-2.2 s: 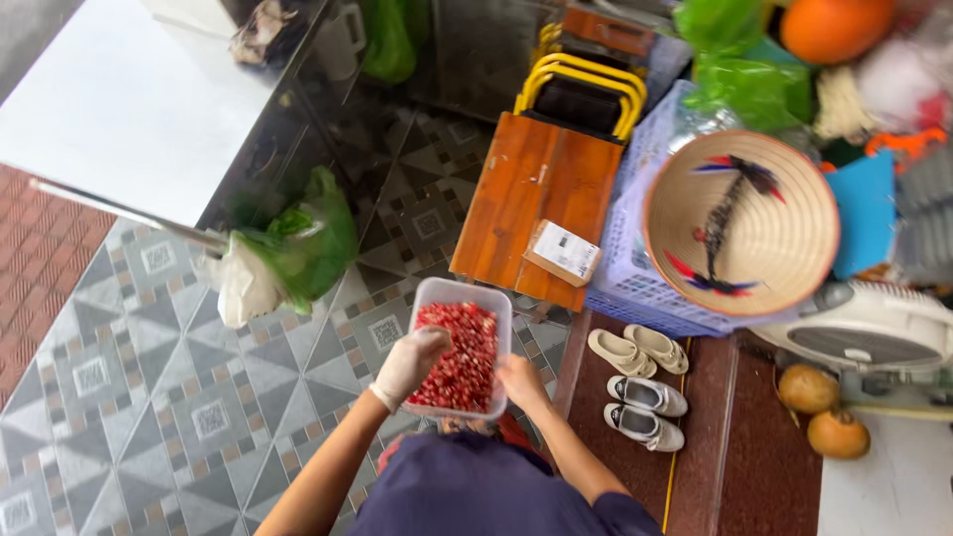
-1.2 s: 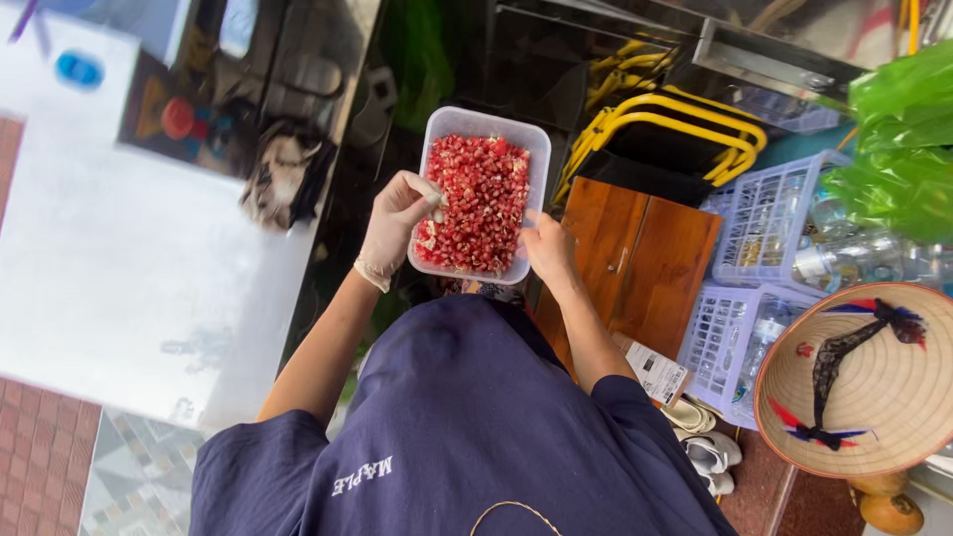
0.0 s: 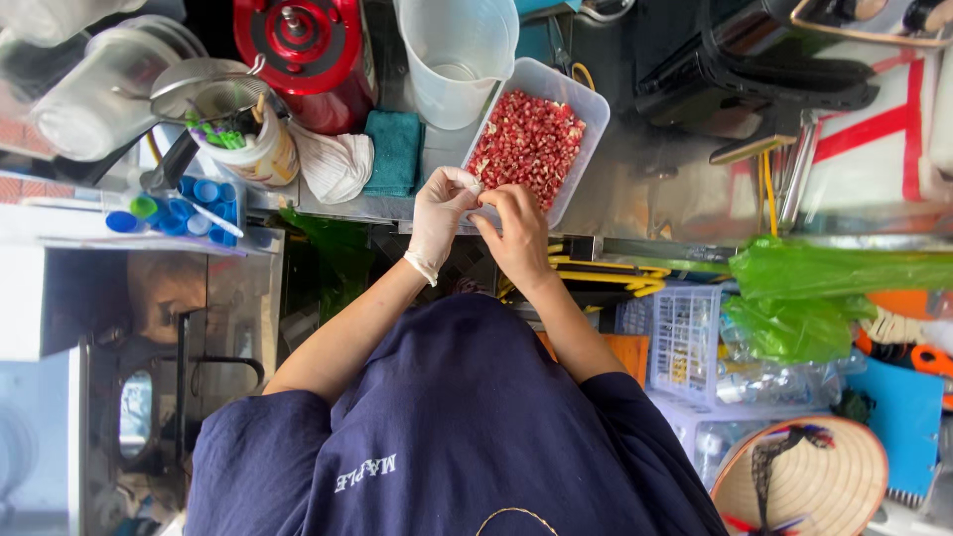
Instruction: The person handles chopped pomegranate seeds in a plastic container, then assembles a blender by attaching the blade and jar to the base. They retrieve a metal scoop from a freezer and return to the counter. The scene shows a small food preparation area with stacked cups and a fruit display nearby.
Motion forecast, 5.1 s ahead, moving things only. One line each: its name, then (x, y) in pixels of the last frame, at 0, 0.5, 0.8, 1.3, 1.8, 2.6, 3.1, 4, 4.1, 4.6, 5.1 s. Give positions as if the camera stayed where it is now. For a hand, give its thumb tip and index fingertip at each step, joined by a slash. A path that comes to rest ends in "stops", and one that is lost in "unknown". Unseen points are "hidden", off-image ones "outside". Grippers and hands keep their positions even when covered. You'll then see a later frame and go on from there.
left hand: (475, 189)/(470, 184) (472, 186)/(471, 183) (375, 177)/(367, 161) (130, 268)/(88, 263) (493, 159)/(504, 133) (479, 175)/(487, 153) (506, 172)/(504, 167) (495, 171)/(492, 175) (491, 172)/(486, 174) (524, 150)/(523, 143) (531, 160)/(531, 156)
right hand: (474, 215)/(485, 199) (513, 193)/(516, 193) (487, 170)/(477, 167) (501, 155)/(500, 153) (500, 155)/(502, 148) (513, 164)/(516, 160) (523, 172)/(520, 165) (519, 137)/(511, 127) (502, 136)/(499, 123) (532, 148)/(537, 145) (541, 156)/(543, 161)

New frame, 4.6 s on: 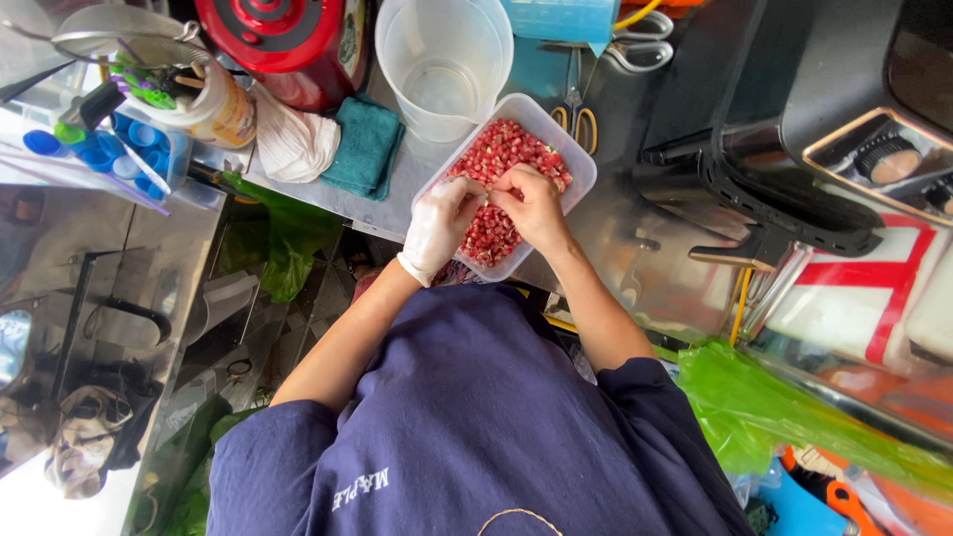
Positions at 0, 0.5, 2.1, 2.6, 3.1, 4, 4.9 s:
clear plastic container of pomegranate seeds: (506, 185) (506, 185) (479, 205) (493, 190) (504, 188) (605, 256) (632, 246)
clear plastic measuring pitcher: (444, 60) (444, 60) (444, 60) (444, 60) (444, 60) (594, 103) (633, 109)
white cloth: (295, 141) (295, 141) (295, 141) (295, 141) (295, 141) (295, 141) (353, 193)
teal cloth: (362, 146) (362, 146) (362, 146) (362, 146) (362, 146) (362, 146) (399, 173)
right hand: (493, 194)/(499, 193) (501, 205)/(502, 211) (478, 160)/(476, 150) (544, 201)/(547, 190) (563, 165)/(602, 129) (686, 245)/(713, 224) (399, 195)/(375, 169)

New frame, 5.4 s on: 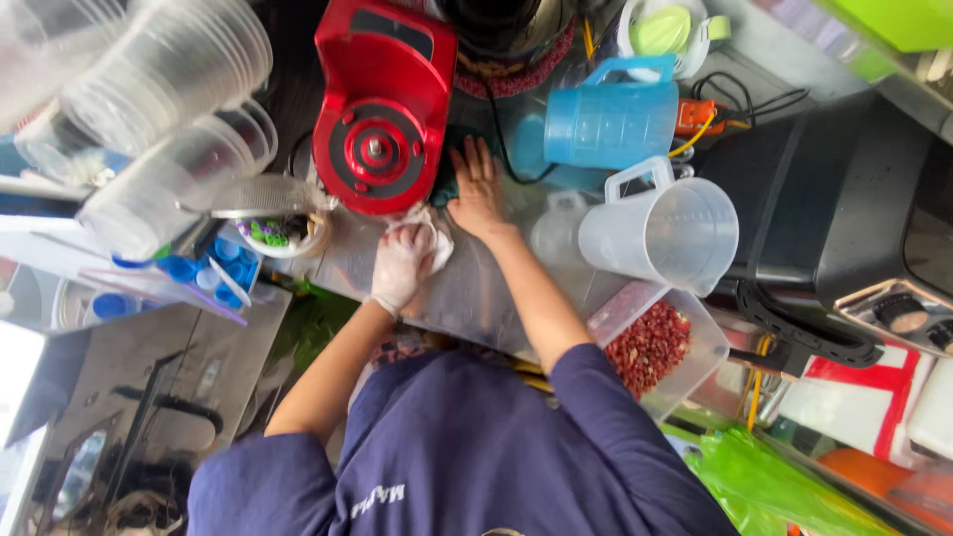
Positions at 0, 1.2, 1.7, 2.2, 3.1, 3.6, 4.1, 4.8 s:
white cloth: (426, 240) (491, 279) stops
teal cloth: (454, 167) hidden (544, 303) stops
red juicer motor base: (380, 122) (377, 127) (426, 169) (443, 173) (462, 180) stops
dark translucent juicer lid with feed chute: hidden outside outside outside outside outside outside (585, 259)
smoky transparent juicer bowl: (499, 22) (499, 22) (499, 22) (499, 22) (499, 22) (499, 22) (499, 22) outside
left hand: (430, 260)/(426, 232) (388, 245)/(345, 212) (425, 272)/(359, 219) (418, 275)/(371, 222) (405, 288)/(385, 242) (385, 334)/(372, 297) (416, 253)/(430, 196) outside
right hand: (459, 203)/(458, 156) (401, 103)/(438, 11) (458, 152)/(485, 74) (570, 59)/(591, 29) outside outside (609, 2)/(648, 6) (573, 312)/(613, 277)

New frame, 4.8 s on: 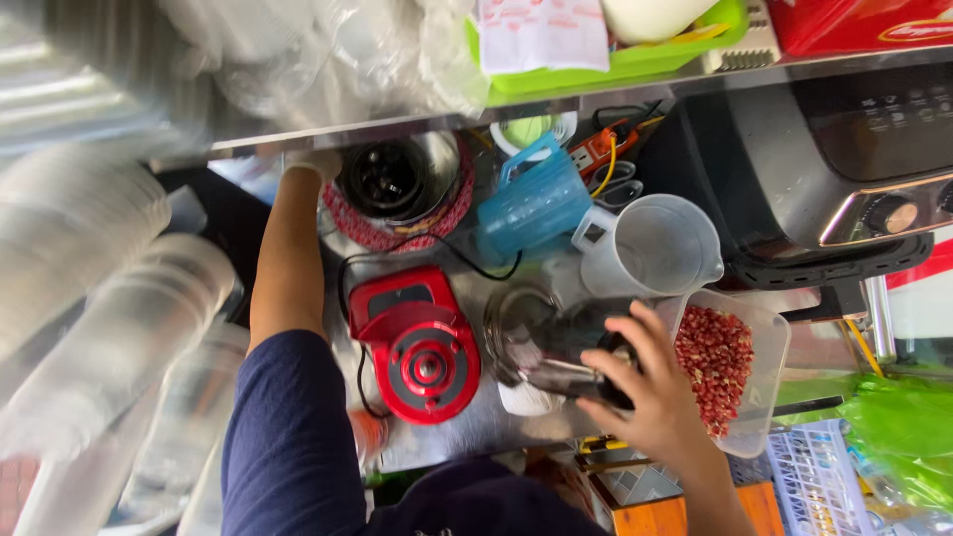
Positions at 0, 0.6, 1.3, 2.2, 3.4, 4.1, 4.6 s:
dark translucent juicer lid with feed chute: (563, 345) (563, 320) stops
smoky transparent juicer bowl: (386, 176) (395, 173) (294, 232) (416, 444) (397, 400) (426, 372) (426, 364)
black juicer auger: (386, 176) (397, 172) (296, 221) (419, 435) (400, 393) (422, 369) (423, 364)
conical juicer strainer basket: hidden hidden (290, 221) (417, 443) (397, 404) (425, 367) (423, 358)
left hand: (336, 150)/(336, 142) (351, 152)/(352, 127) (222, 215)/(207, 205) (418, 379)/(428, 351) (406, 388)/(402, 323) (434, 378)/(397, 368) (436, 371)/(396, 367)
right hand: (578, 399)/(587, 356) (582, 371)/(552, 316) (596, 355)/(581, 323) (471, 415)/(453, 378) (496, 392)/(495, 344) (507, 394)/(484, 356) (491, 364)/(479, 334)

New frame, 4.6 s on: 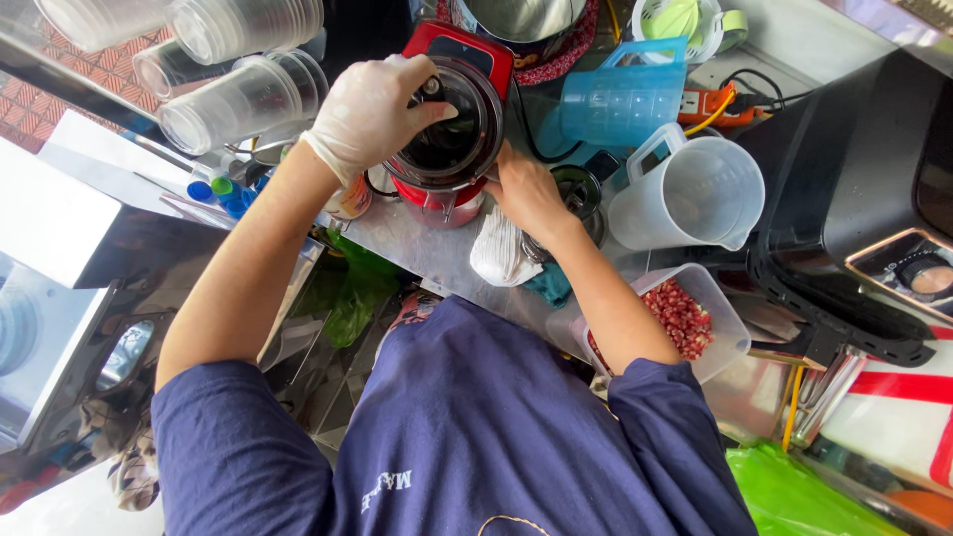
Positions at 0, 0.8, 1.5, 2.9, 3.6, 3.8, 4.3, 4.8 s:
smoky transparent juicer bowl: (439, 125) (442, 125) (441, 125) (418, 100) (407, 106) stops
black juicer auger: (438, 116) (439, 113) (436, 110) (276, 72) (254, 164) (259, 172) (277, 194) (281, 181)
conical juicer strainer basket: (439, 124) (442, 126) (443, 127) (424, 110) (438, 96) (428, 109) (426, 119) (430, 121)
left hand: (449, 112)/(419, 83) (456, 101)/(420, 94) (455, 103)/(418, 98) (224, 42)/(221, 29) (175, 137)/(197, 135) (185, 145)/(204, 142) (221, 176)/(230, 170) (233, 152)/(238, 147)
right hand: (486, 186)/(495, 151) (483, 189)/(495, 164) (483, 189)/(501, 169) (486, 102)/(487, 64) (483, 82)/(477, 43) (473, 96)/(464, 51) (457, 98)/(465, 75) (458, 81)/(480, 82)

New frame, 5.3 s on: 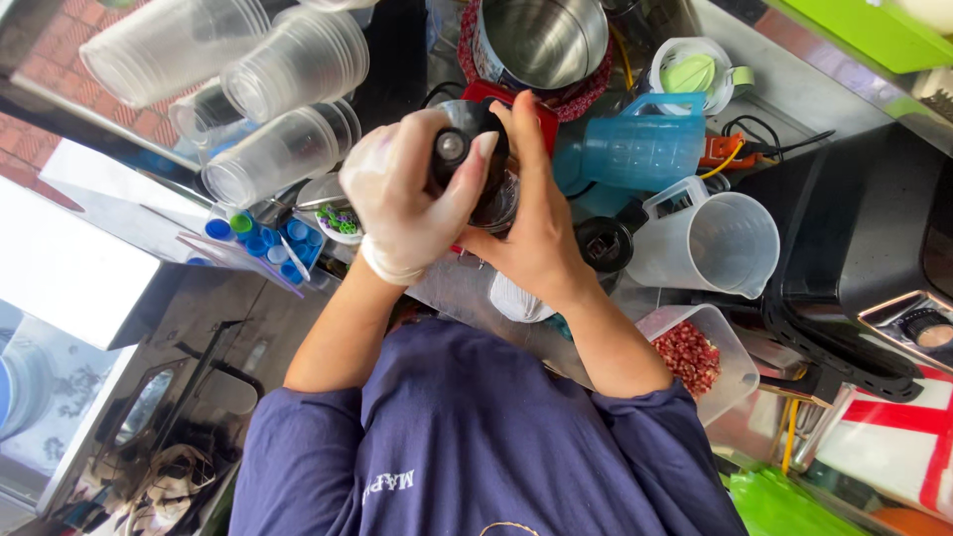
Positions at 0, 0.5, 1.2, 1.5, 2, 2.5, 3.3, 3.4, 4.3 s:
black juicer auger: (462, 152) (499, 170) (491, 175) (483, 180) hidden hidden (500, 188) stops
left hand: (490, 141)/(455, 127) (535, 180)/(504, 150) (528, 182)/(489, 161) (531, 195)/(489, 163) (584, 188)/(602, 114) (585, 126)/(607, 87) (577, 99)/(577, 86) (586, 89)/(579, 80) (583, 157)/(610, 118)
right hand: (450, 220)/(526, 110) (496, 202)/(491, 131) (501, 205)/(480, 150) (485, 203)/(473, 153) (488, 203)/(481, 168) (474, 197)/(477, 157) (618, 270)/(680, 224) (582, 282)/(660, 238) (552, 267)/(641, 246)

